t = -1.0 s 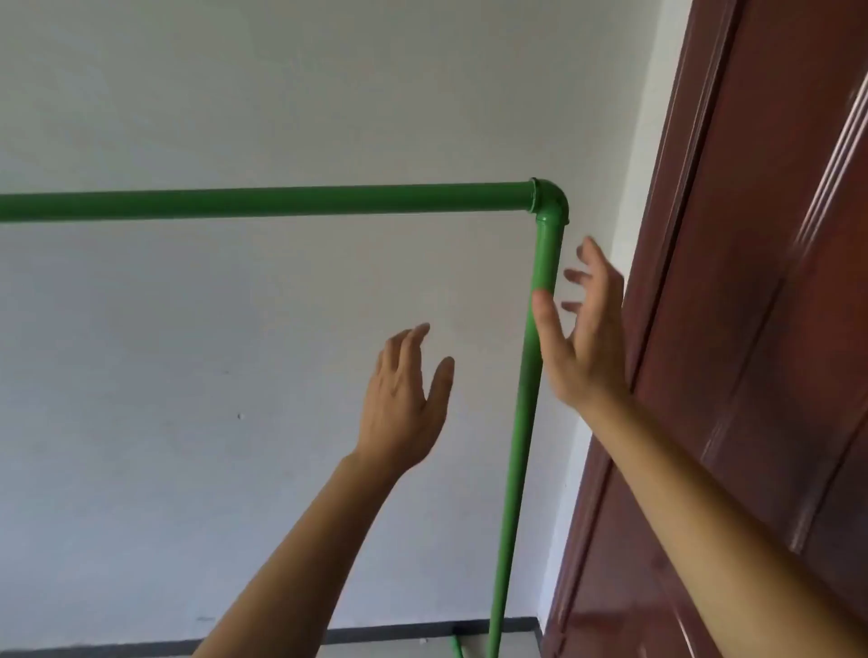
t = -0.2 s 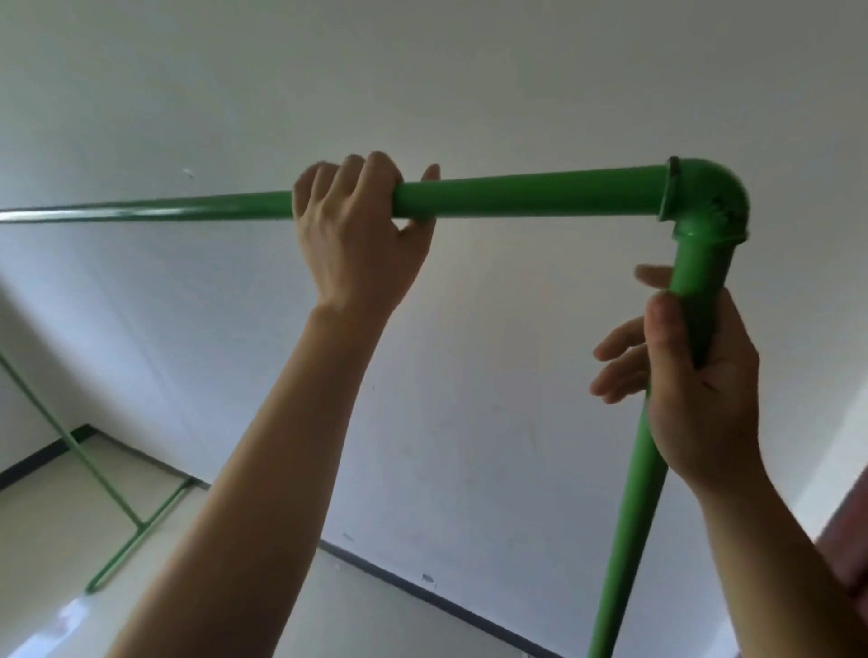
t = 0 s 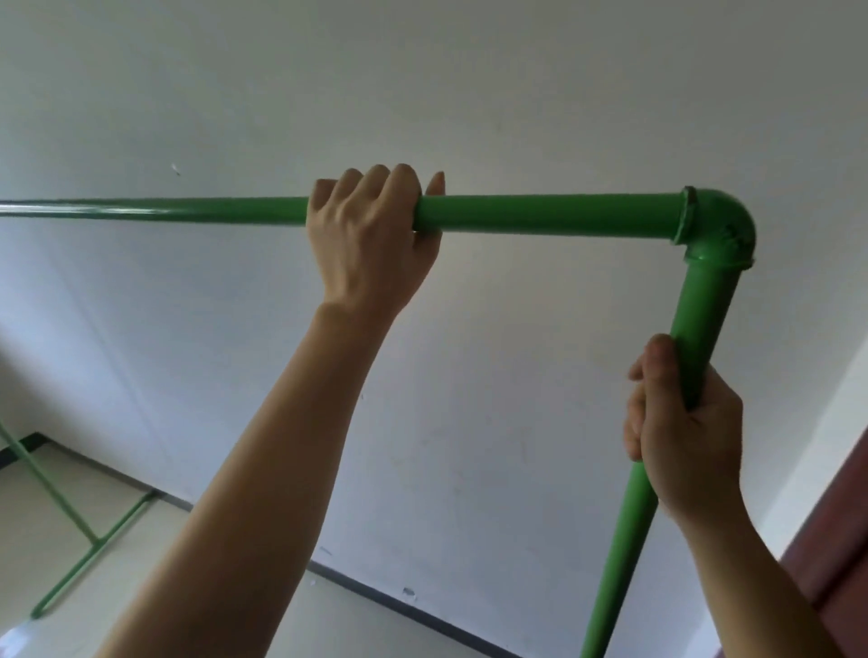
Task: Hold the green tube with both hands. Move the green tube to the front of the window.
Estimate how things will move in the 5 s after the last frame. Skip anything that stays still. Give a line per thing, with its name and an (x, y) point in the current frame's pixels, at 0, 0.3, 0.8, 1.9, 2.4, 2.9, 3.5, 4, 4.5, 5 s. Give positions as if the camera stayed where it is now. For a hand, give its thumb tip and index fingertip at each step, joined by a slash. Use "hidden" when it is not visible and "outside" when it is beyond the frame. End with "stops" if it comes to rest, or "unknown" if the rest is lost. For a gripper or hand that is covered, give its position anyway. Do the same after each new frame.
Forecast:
green tube rack: (488, 213) (393, 204) (213, 210) (84, 201) outside outside outside outside outside outside
left hand: (421, 166)/(391, 214) (344, 167)/(321, 210) (174, 183)/(159, 212) (31, 204)/(38, 209) outside outside outside outside outside outside
right hand: (669, 335)/(638, 385) (555, 326)/(571, 392) (325, 320)/(346, 363) (167, 361)/(213, 391) (75, 364)/(130, 388) (104, 320)/(135, 348) (25, 306)/(59, 328) outside outside outside

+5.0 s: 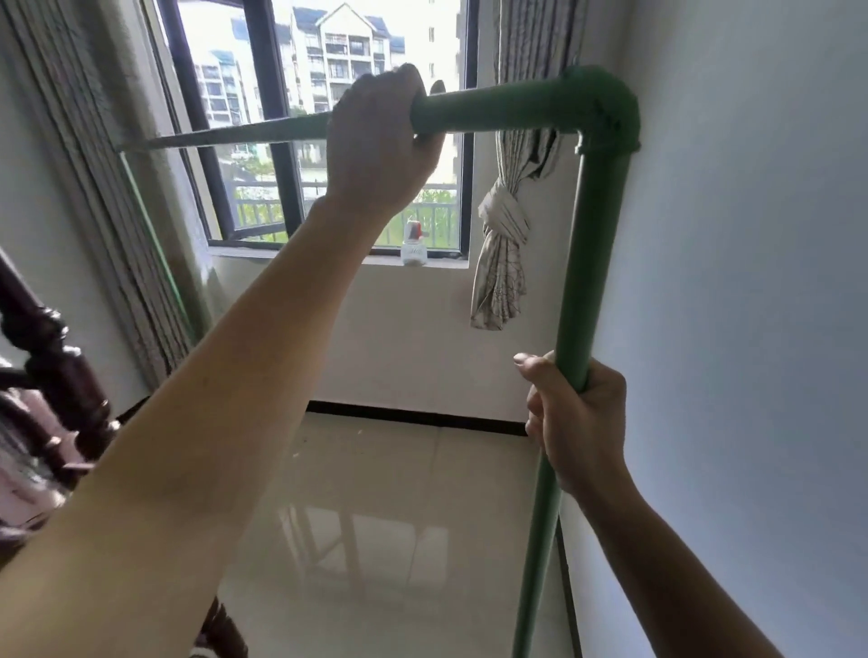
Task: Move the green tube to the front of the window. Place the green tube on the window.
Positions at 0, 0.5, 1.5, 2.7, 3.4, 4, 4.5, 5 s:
green tube rack: (475, 109) (429, 123) (494, 150) (499, 151) (491, 150) (501, 150) (497, 150) (443, 152)
left hand: (423, 105)/(412, 122) (403, 114)/(394, 121) (481, 156)/(481, 145) (485, 144)/(485, 149) (475, 146)/(481, 151) (483, 149)/(490, 150) (477, 148)/(487, 152) (399, 146)/(388, 153)
right hand: (519, 355)/(548, 396) (468, 266)/(487, 278) (522, 226)/(531, 233) (521, 217)/(526, 226) (503, 250)/(509, 252) (513, 224)/(520, 227) (518, 198)/(534, 191) (457, 151)/(469, 147)

